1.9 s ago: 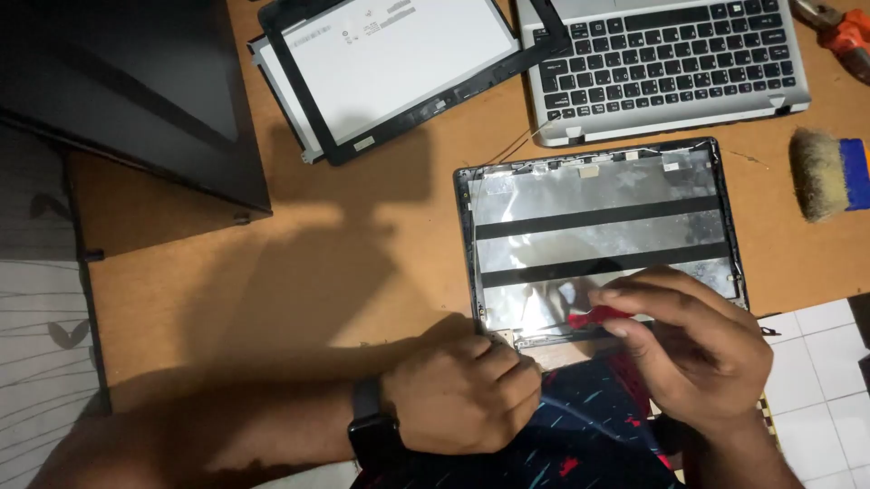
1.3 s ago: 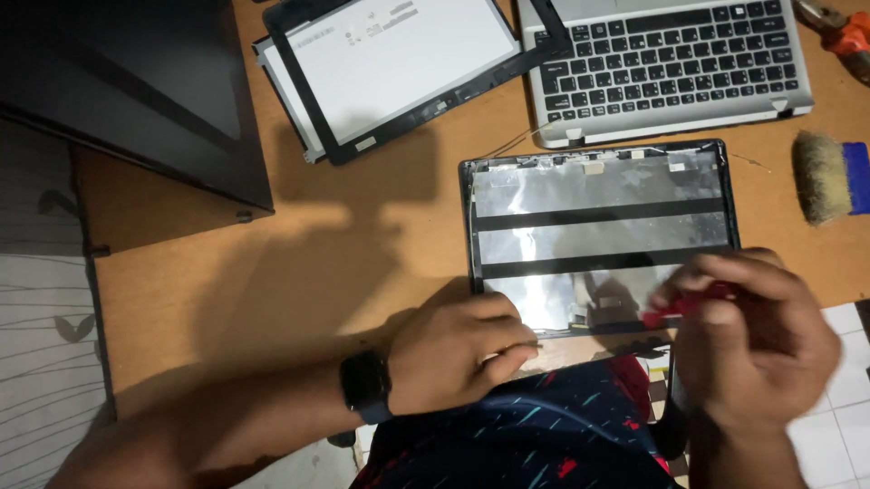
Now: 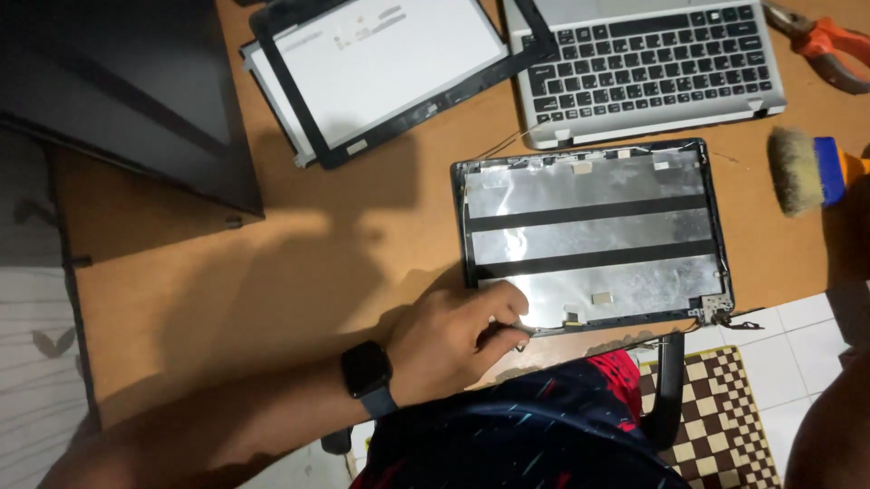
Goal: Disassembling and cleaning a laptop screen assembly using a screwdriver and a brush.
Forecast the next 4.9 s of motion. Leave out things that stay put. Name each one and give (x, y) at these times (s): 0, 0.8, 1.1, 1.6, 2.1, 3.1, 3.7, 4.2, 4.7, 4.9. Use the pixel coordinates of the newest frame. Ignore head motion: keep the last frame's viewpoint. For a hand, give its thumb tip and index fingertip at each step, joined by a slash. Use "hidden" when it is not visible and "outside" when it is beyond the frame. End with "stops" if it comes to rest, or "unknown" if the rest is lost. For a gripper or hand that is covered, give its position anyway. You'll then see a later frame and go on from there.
red screwdriver: hidden hidden hidden hidden hidden hidden hidden hidden (809, 265) (644, 327)
brush with orange and blue handle: (824, 171) (828, 183) (830, 186) (587, 355) (641, 335) (593, 344) (842, 209) (823, 205) (803, 201) (803, 201)
left hand: (526, 335)/(521, 319) (512, 341)/(527, 315) (514, 346)/(529, 317) (520, 345)/(522, 270) (522, 348)/(529, 279) (515, 350)/(532, 272) (528, 347)/(540, 337) (455, 302)/(500, 311) (501, 409)/(506, 368) (510, 408)/(476, 388)

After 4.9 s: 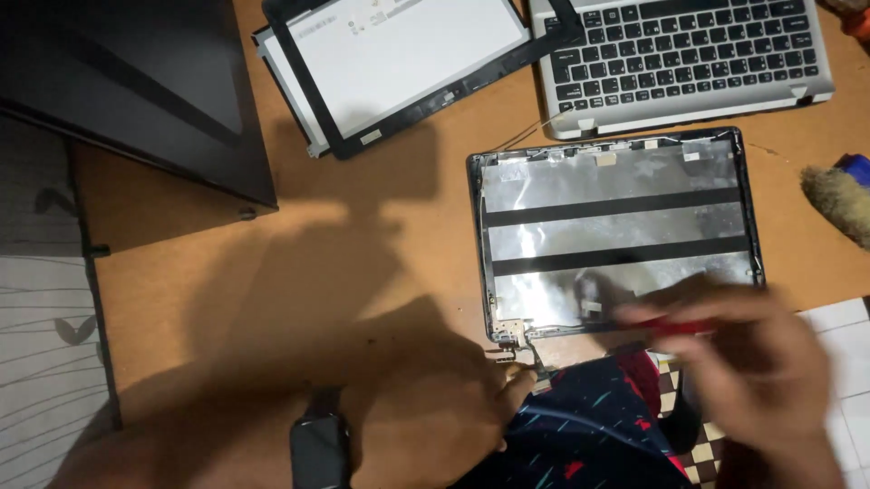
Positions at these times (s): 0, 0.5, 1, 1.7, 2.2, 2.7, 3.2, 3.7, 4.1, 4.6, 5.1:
red screwdriver: (666, 327) (566, 337) (538, 346) (518, 311) (509, 332) (503, 349) (504, 346) (511, 331) (520, 341) (534, 331) (545, 331)
left hand: (521, 407)/(487, 385) (492, 401)/(497, 380) (489, 321)/(483, 330) (509, 316)/(509, 322) (503, 316)/(519, 320) (515, 318)/(500, 333) (521, 321)/(507, 321) (509, 332)/(500, 324) (517, 334)/(508, 319) (513, 325)/(511, 313) (452, 308)/(440, 305)
right hand: (671, 337)/(682, 313) (556, 357)/(562, 327) (515, 375)/(544, 336) (549, 349)/(514, 337) (538, 366)/(504, 330) (557, 374)/(512, 351) (557, 372)/(515, 339) (568, 353)/(525, 351) (567, 357)/(533, 353) (580, 355)/(553, 349) (598, 349)/(577, 342)

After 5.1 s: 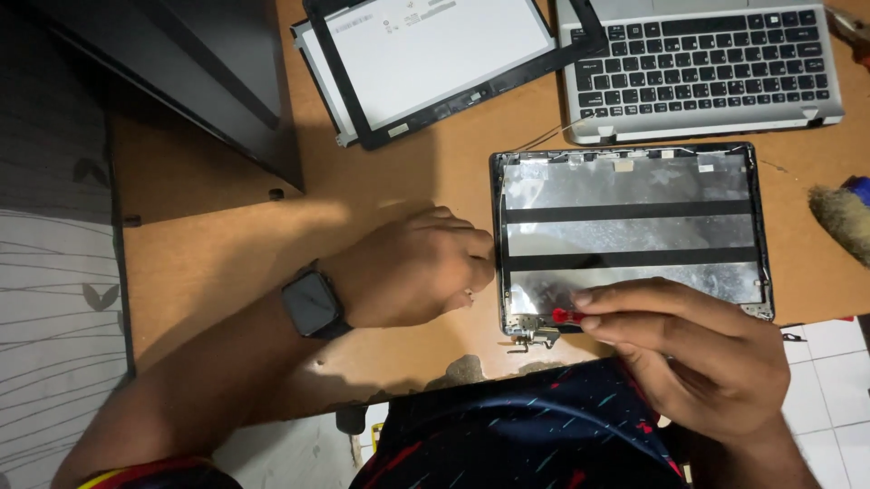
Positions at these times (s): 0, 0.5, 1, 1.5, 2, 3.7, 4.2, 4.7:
red screwdriver: (564, 316) (585, 324) (580, 338) (575, 341) (576, 339) (554, 338) (573, 332) (552, 335)
left hand: (468, 297)/(457, 293) (526, 320)/(528, 323) (514, 390)/(538, 373) (492, 384)/(548, 367) (479, 393)/(522, 367) (486, 352)/(476, 364) (548, 350)/(534, 337) (549, 339)/(547, 336)
right hand: (614, 335)/(594, 328) (614, 346)/(614, 320) (608, 364)/(603, 336) (594, 367)/(587, 337) (596, 363)/(597, 335) (560, 370)/(540, 342) (554, 380)/(547, 347) (549, 372)/(553, 329)

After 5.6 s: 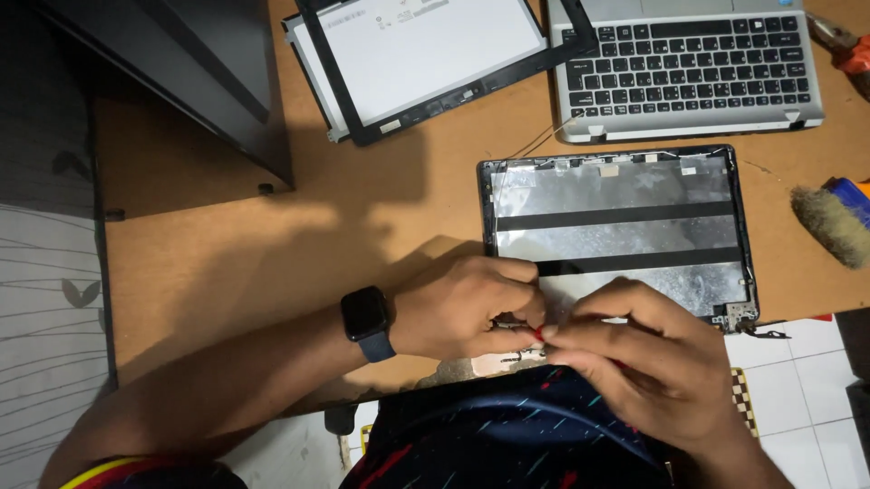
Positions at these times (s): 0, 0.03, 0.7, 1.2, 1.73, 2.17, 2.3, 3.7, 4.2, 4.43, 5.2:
red screwdriver: (538, 333) (538, 332) (538, 322) (585, 329) (613, 347) hidden hidden hidden hidden hidden (507, 301)
foil-lined laptop lid cover: (617, 243) (617, 242) (615, 243) (612, 242) (612, 242) (612, 239) (613, 238) (602, 240) stops
small metal hinge: (517, 356) (517, 356) (517, 356) (517, 356) (517, 356) (517, 356) (517, 356) (506, 335) stops
left hand: (538, 344)/(534, 333) (537, 344)/(537, 332) (523, 345)/(523, 329) (516, 296)/(496, 301) (455, 295)/(436, 301) (492, 303)/(492, 313) (491, 293)/(490, 309) (494, 310)/(483, 286) (479, 276)/(482, 290) (514, 305)/(542, 303) (511, 301)/(499, 307)
right hand: (552, 369)/(550, 332) (561, 362)/(549, 338) (580, 348)/(549, 337) (638, 360)/(625, 347) (632, 339)/(617, 325) (532, 386)/(534, 325) (530, 369)/(532, 333) (517, 367)/(511, 349) (656, 372)/(593, 313) (604, 330)/(585, 302) (514, 321)/(513, 305)

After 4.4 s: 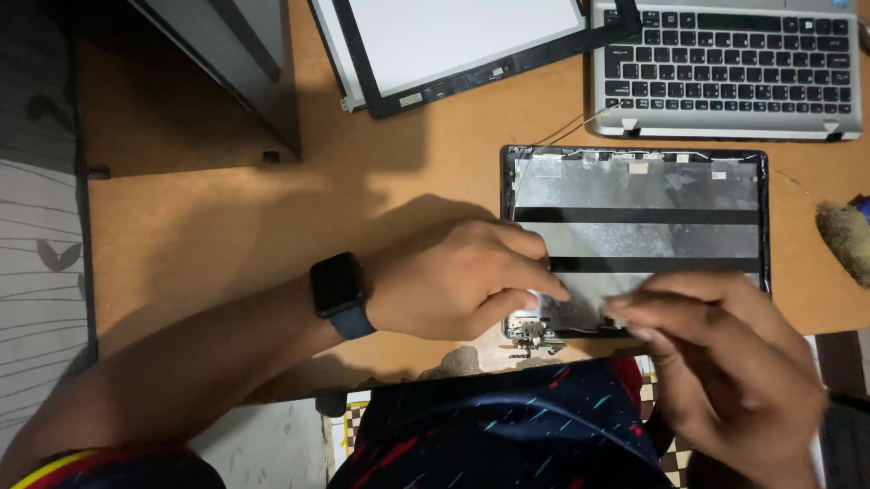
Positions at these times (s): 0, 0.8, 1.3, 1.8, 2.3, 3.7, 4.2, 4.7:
red screwdriver: hidden (536, 295) (535, 290) (535, 301) (539, 306) (560, 305) (554, 291) (632, 301)
foil-lined laptop lid cover: (635, 240) (635, 238) (636, 239) (639, 239) (644, 239) (663, 239) (652, 240) (662, 240)
left hand: (537, 299)/(566, 298) (533, 293)/(516, 298) (533, 291)/(503, 294) (525, 286)/(528, 301) (528, 311)/(527, 302) (540, 296)/(537, 292) (523, 304)/(504, 286) (513, 265)/(500, 269)
right hand: (637, 333)/(620, 303) (542, 317)/(541, 300) (538, 316)/(538, 303) (546, 328)/(544, 302) (544, 340)/(547, 299) (561, 329)/(554, 288) (615, 323)/(558, 311) (671, 310)/(680, 299)

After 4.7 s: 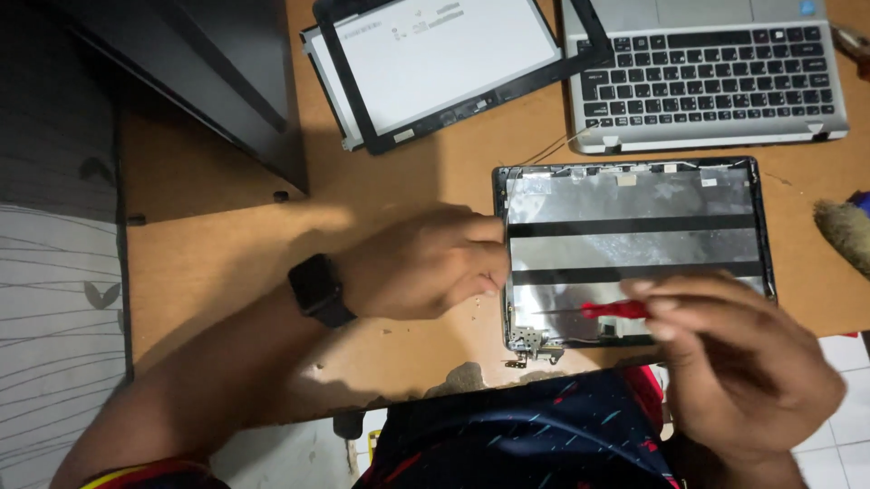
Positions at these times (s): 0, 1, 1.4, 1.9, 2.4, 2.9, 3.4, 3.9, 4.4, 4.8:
red screwdriver: (609, 310) (626, 345) (615, 348) (616, 355) (661, 354) (697, 336) hidden hidden hidden hidden
small metal hinge: (523, 345) (521, 343) (522, 344) (424, 288) (428, 277) stops
left hand: (501, 283)/(490, 288) (532, 319)/(511, 314) (516, 317)/(507, 319) (406, 240)/(399, 265) (447, 257)/(428, 253) (502, 269)/(510, 278) (501, 269)/(493, 286) (490, 263)/(490, 284) (495, 261)/(483, 289) (511, 323)/(507, 322)
right hand: (645, 317)/(653, 306) (633, 324)/(616, 314) (624, 330)/(608, 321) (612, 335)/(603, 314) (659, 335)/(652, 312) (713, 332)/(675, 317) (549, 380)/(552, 323) (557, 397)/(540, 370) (560, 398)/(539, 366) (597, 391)/(565, 357)

